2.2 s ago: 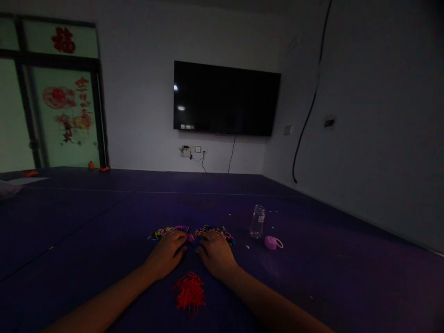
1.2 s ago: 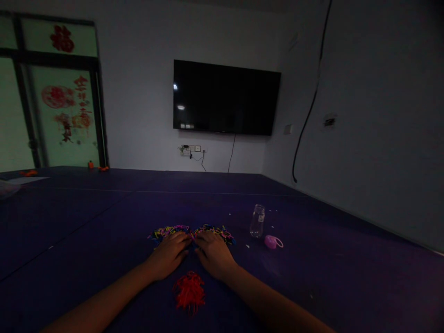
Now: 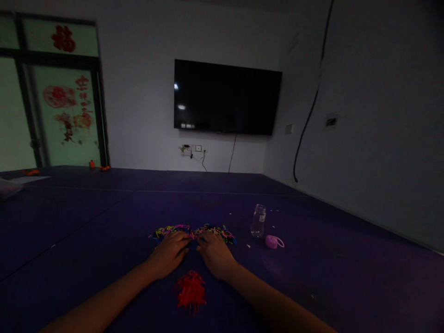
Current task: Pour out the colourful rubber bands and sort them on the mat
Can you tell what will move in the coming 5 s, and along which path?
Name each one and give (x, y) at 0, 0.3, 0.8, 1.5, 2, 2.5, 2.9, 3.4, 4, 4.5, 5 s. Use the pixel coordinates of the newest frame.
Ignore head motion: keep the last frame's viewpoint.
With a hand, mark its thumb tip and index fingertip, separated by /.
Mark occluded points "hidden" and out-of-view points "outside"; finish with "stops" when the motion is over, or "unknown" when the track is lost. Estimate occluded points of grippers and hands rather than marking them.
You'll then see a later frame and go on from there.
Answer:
right hand: (199, 248)/(195, 246) (200, 246)/(194, 241) (197, 251)/(196, 257) stops

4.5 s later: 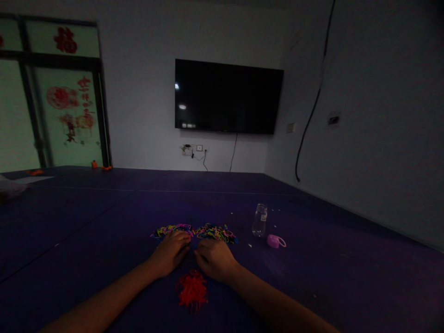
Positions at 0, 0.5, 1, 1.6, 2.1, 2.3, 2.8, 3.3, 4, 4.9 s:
left hand: (189, 249)/(194, 244) (190, 247)/(192, 249) (190, 245)/(190, 249) (190, 245)/(194, 246) (190, 243)/(195, 248) (190, 244)/(191, 252) (188, 242)/(193, 243) (187, 244)/(194, 245) (190, 247)/(194, 248) (193, 251)/(196, 254)
right hand: (197, 253)/(198, 260) (197, 253)/(199, 259) (197, 253)/(198, 260) (197, 253)/(199, 260) (198, 254)/(199, 261) (197, 254)/(199, 260) (197, 251)/(198, 260) (191, 270)/(197, 283) (193, 254)/(189, 248) (192, 259)/(194, 258)

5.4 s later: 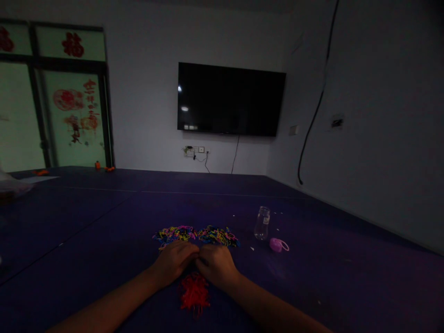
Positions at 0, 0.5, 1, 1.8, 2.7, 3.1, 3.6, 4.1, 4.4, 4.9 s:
left hand: (196, 255)/(200, 256) (191, 245)/(196, 243) (186, 248)/(191, 248) (191, 253)/(192, 259) (192, 253)/(194, 261) (194, 259)/(199, 258) (194, 254)/(199, 255) (194, 255)/(197, 257) (193, 253)/(197, 255) (188, 248)/(199, 240)
right hand: (198, 260)/(199, 264) (196, 267)/(199, 274) (194, 286)/(198, 283) (193, 255)/(191, 242) (202, 241)/(201, 237) (202, 241)/(200, 244) (198, 247)/(198, 239) (202, 243)/(199, 241) (202, 243)/(198, 240) (199, 247)/(192, 248)

